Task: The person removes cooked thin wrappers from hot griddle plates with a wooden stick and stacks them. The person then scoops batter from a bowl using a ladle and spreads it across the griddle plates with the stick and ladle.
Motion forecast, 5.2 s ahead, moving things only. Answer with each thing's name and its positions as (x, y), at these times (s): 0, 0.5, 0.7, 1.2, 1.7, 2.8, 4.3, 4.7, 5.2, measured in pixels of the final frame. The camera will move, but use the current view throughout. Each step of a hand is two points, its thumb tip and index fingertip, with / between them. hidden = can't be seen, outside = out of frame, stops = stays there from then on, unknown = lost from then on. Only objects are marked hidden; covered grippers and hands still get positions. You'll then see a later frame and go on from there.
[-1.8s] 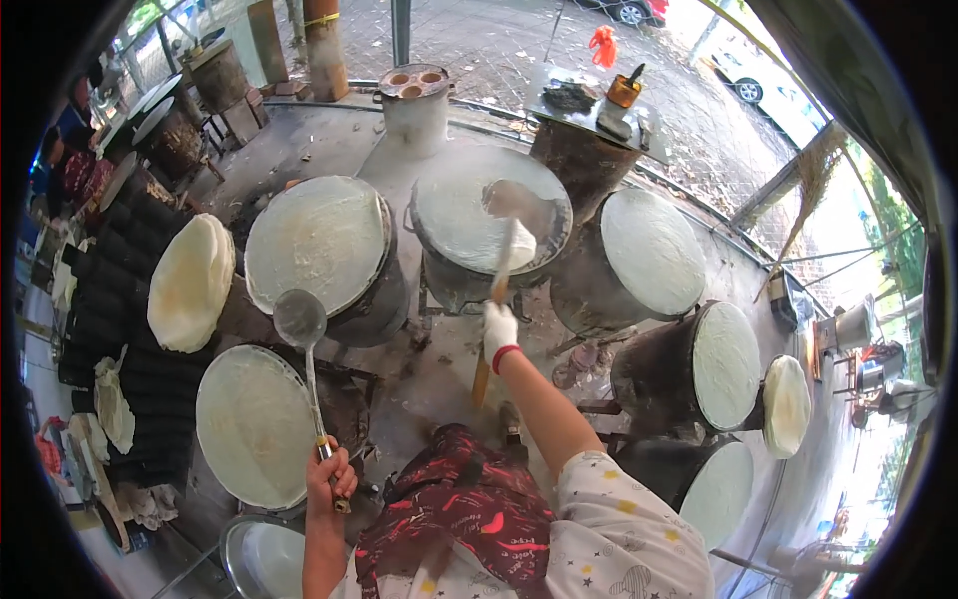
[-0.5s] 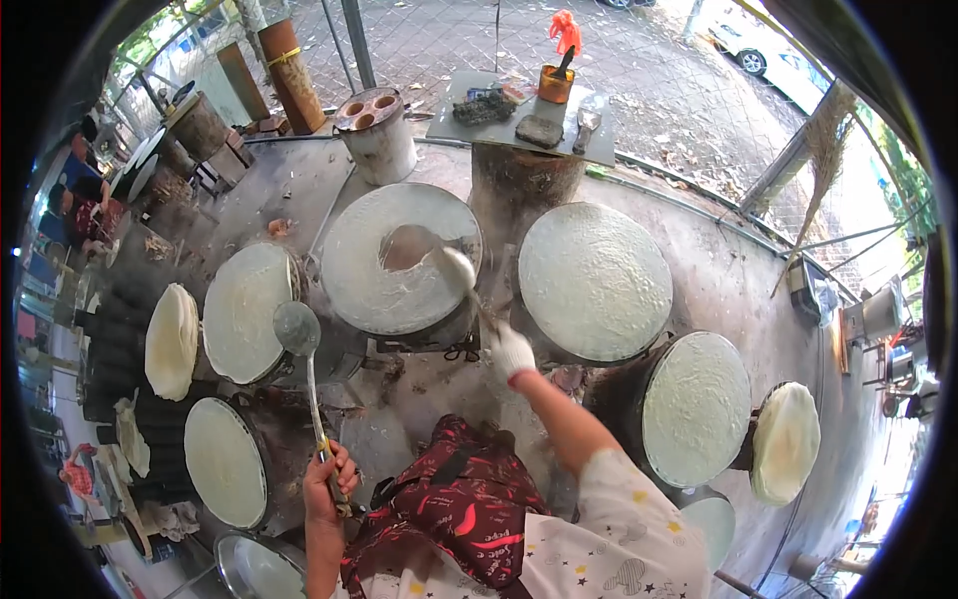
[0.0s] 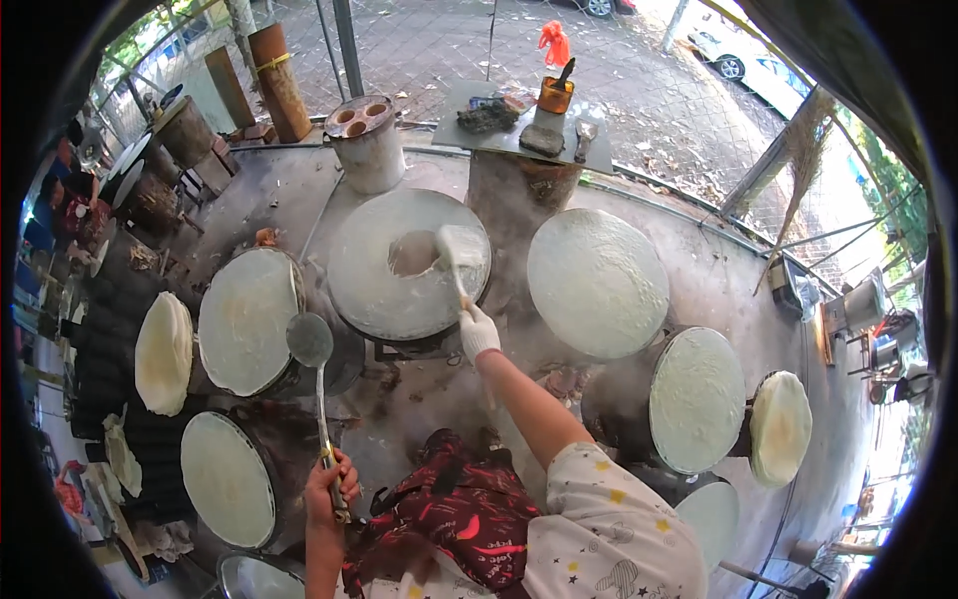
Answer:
metal ladle with yellow-trimmed handle: (322, 407) (326, 398) (330, 395) (360, 397) (367, 384) (345, 416) (232, 590) (216, 554) (203, 519)
flat wooden stick: (467, 307) (483, 324) (473, 301) (454, 287) (474, 268) (501, 307) (219, 398) (250, 299) (294, 250)
thin round wrapper: (228, 478) (228, 478) (228, 478) (228, 478) (228, 478) (228, 478) (214, 457) (237, 367) (268, 321)
left hand: (336, 463)/(339, 452) (332, 455)/(334, 444) (340, 452)/(339, 440) (364, 449)/(366, 441) (376, 423)/(376, 425) (358, 451)/(361, 455) outside (232, 567)/(233, 562) (220, 538)/(221, 532)
right hand: (474, 308)/(474, 297) (474, 346)/(478, 336) (473, 308)/(471, 301) (465, 292)/(462, 282) (469, 279)/(465, 272) (491, 318)/(486, 311) (210, 412)/(211, 411) (244, 314)/(251, 314) (290, 262)/(304, 255)

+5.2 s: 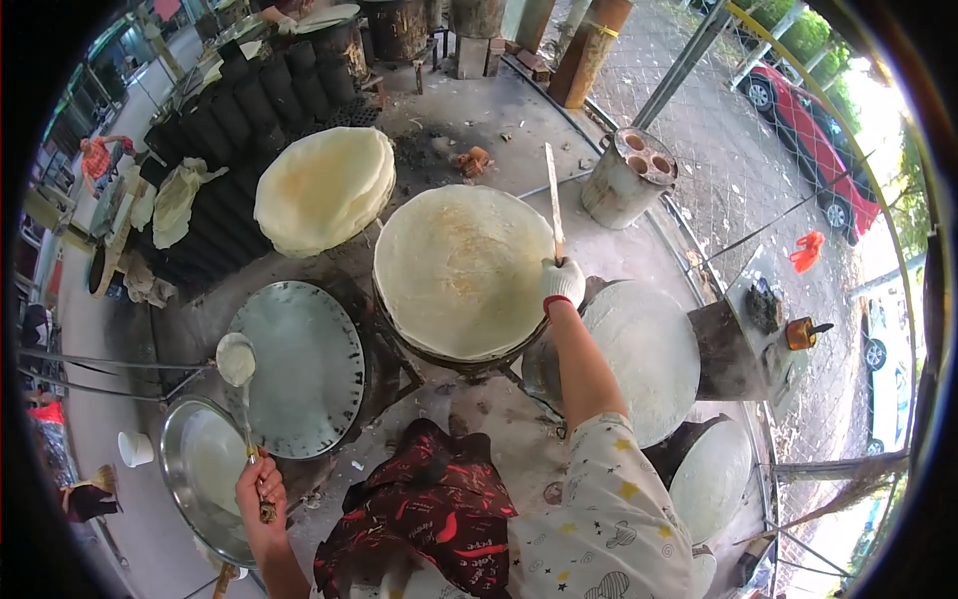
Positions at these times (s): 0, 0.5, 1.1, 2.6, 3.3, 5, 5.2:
metal ladle with yellow-trimmed handle: (247, 424) (229, 431) (223, 447) (223, 491) (252, 544) hidden (152, 564)
flat wooden stick: (558, 252) (559, 278) (533, 207) (325, 228) (238, 431) (86, 485) (149, 499)
thin round wrapper: (464, 273) (466, 269) (432, 245) (321, 185) stops
left hand: (256, 460)/(261, 454) (240, 461)/(244, 457) (234, 477)/(238, 470) (240, 511)/(241, 505) (261, 545)/(266, 545) unknown
right hand: (547, 260)/(559, 262) (544, 285)/(547, 284) (512, 202)/(515, 206) (334, 222)/(335, 220) (254, 430)/(247, 421) (91, 492)/(92, 482) (147, 503)/(151, 497)

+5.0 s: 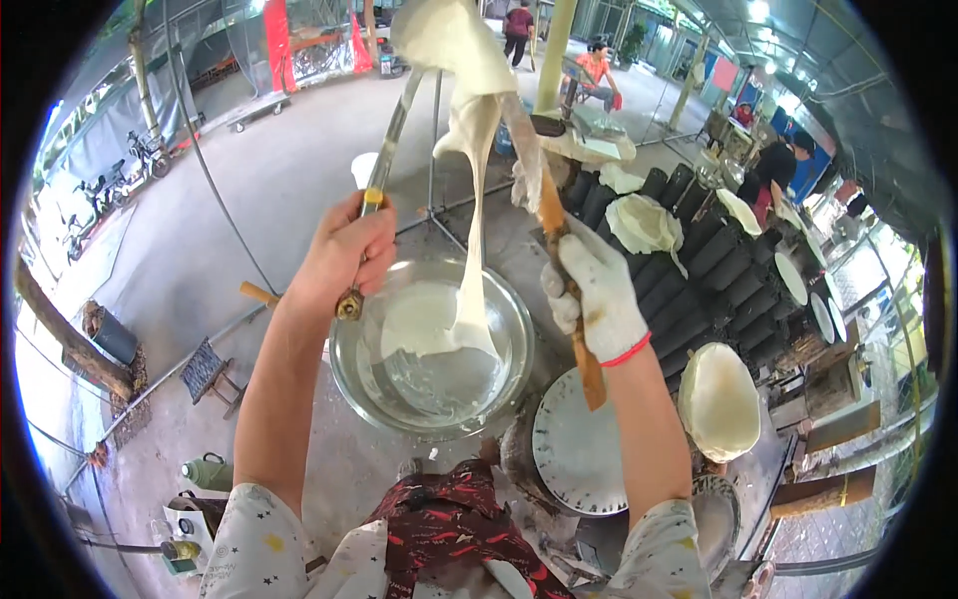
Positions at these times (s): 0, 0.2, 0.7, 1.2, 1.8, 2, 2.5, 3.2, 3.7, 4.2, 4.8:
metal ladle with yellow-trimmed handle: (388, 150) (396, 293) (296, 134) (390, 350) (631, 505) (665, 563) (726, 559) (717, 523) (715, 498) (703, 478) (687, 474)
flat wooden stick: (555, 232) (517, 327) (533, 249) (488, 386) (655, 555) (662, 582) outside (666, 592) (681, 558) (684, 572) (687, 546)
left hand: (396, 223)/(394, 230) (385, 317)/(375, 330) (278, 205)/(289, 207) (389, 368)/(371, 372) (599, 536)/(588, 534) (651, 570)/(644, 569) (691, 573)/(690, 569) (695, 510)/(702, 508) (689, 486)/(705, 481) (670, 458)/(695, 462) (650, 476)/(662, 469)
right hand: (564, 254)/(549, 239) (519, 329)/(510, 323) (534, 269)/(524, 249) (492, 411)/(494, 398) (643, 578)/(654, 562) outside/(658, 589) outside (662, 589)/(663, 588) (678, 562)/(677, 562) (683, 568)/(683, 567) (687, 555)/(686, 549)

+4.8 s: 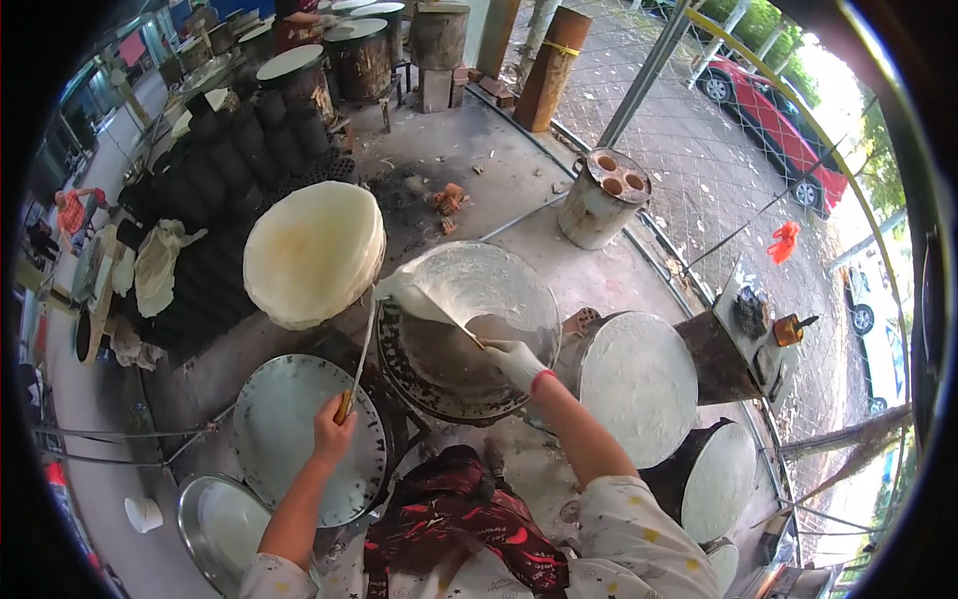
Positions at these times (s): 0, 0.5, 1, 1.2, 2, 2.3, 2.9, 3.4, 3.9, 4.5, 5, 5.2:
metal ladle with yellow-trimmed handle: (364, 352) (333, 377) (352, 395) (385, 414) (430, 443) (406, 450) (243, 507) (249, 531) (346, 541) (400, 517) (374, 496) (370, 492)
flat wooden stick: (479, 341) (518, 304) (480, 334) (517, 369) (531, 344) (538, 405) (407, 428) (473, 430) (478, 448) (533, 390) (546, 354) (534, 386)
left hand: (349, 413)/(345, 394) (366, 435)/(361, 431) (384, 457)/(378, 454) (404, 475)/(391, 468) (435, 509)/(422, 497) (405, 509)/(392, 496) (276, 552)/(277, 540) (281, 578)/(279, 566) (377, 587)/(372, 570) (422, 571)/(419, 556) (389, 549)/(388, 534) (386, 540)/(384, 530)
right hand: (491, 348)/(486, 339) (513, 323)/(508, 318) (494, 336)/(489, 341) (526, 357)/(528, 371) (530, 364)/(521, 359) (537, 419)/(530, 418) (423, 432)/(426, 423) (461, 434)/(461, 429) (483, 453)/(483, 445) (533, 405)/(533, 404) (541, 370)/(542, 357) (528, 398)/(530, 381)

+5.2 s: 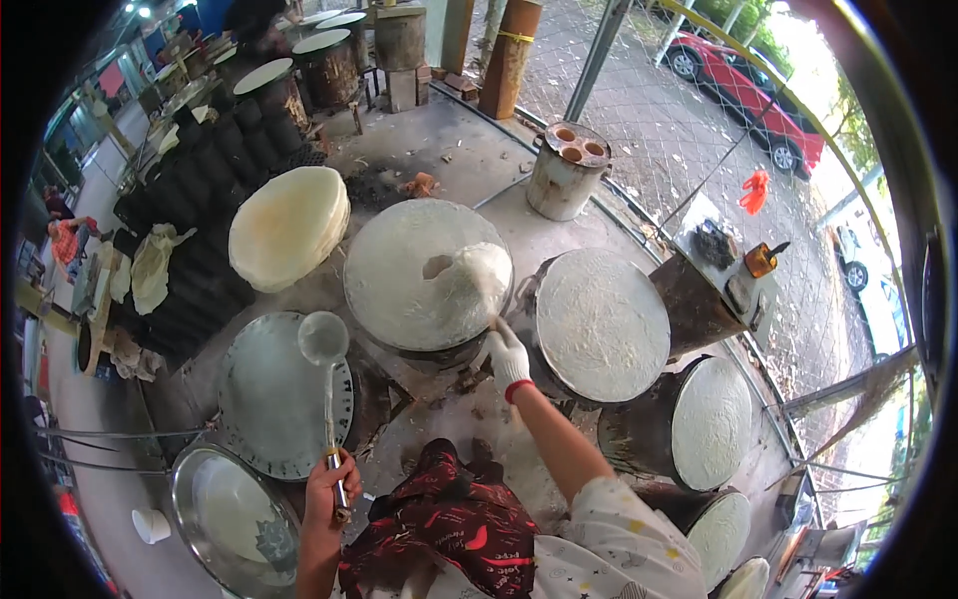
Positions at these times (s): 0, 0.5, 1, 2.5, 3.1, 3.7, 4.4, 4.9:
metal ladle with yellow-trimmed handle: (329, 412) (378, 407) (384, 401) (292, 401) (262, 379) (236, 406) (220, 444) (209, 484)
flat wooden stick: (495, 320) (488, 310) (493, 288) (417, 370) (333, 389) (308, 391) (296, 398) (312, 371)
left hand: (345, 463)/(344, 454) (378, 452)/(381, 448) (393, 440)/(392, 441) (322, 442)/(320, 443) (266, 419)/(257, 406) (233, 453)/(224, 423) (229, 493)/(216, 472) (237, 508)/(236, 502)
right hand: (490, 331)/(492, 317) (492, 321)/(491, 311) (494, 301)/(490, 297) (426, 386)/(420, 369) (341, 398)/(343, 387) (316, 401)/(319, 396) (307, 407)/(311, 399) (314, 379)/(315, 373)

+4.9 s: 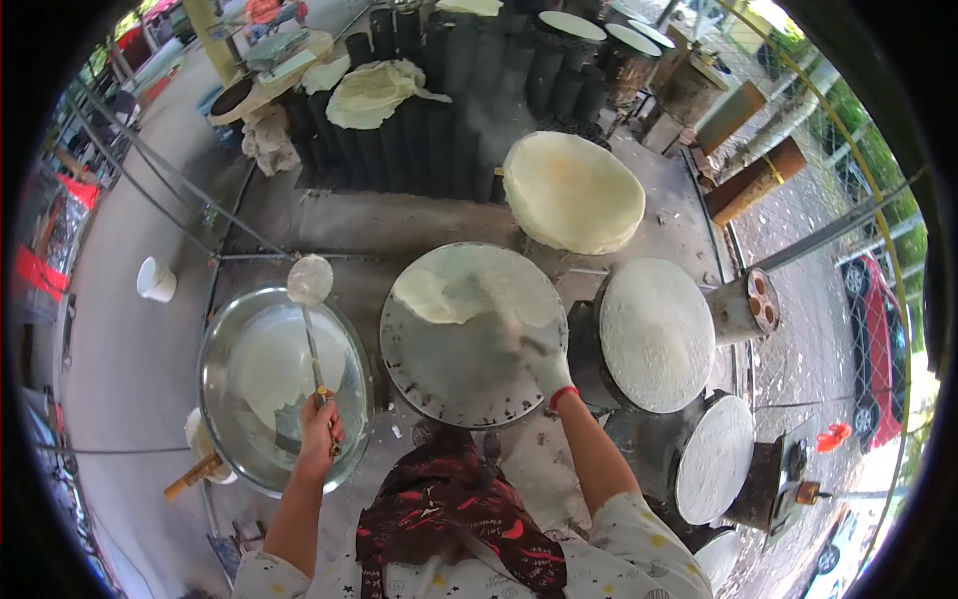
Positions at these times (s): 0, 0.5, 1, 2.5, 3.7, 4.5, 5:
metal ladle with yellow-trimmed handle: (314, 356) (295, 430) (305, 463) (257, 480) (379, 510) (384, 480) (369, 466)
flat wooden stick: (519, 337) (498, 332) (494, 364) (397, 423) (530, 431) (561, 371) (519, 389)
left hand: (332, 403)/(333, 394) (322, 462)/(323, 458) (335, 489)/(334, 483) (261, 519)/(265, 511) (381, 547)/(391, 542) (388, 523)/(393, 515) (375, 511)/(378, 503)
right hand: (518, 347)/(516, 339) (506, 337)/(505, 337) (513, 352)/(513, 352) (395, 434)/(399, 427) (528, 445)/(527, 439) (556, 382)/(560, 378) (530, 403)/(530, 389)

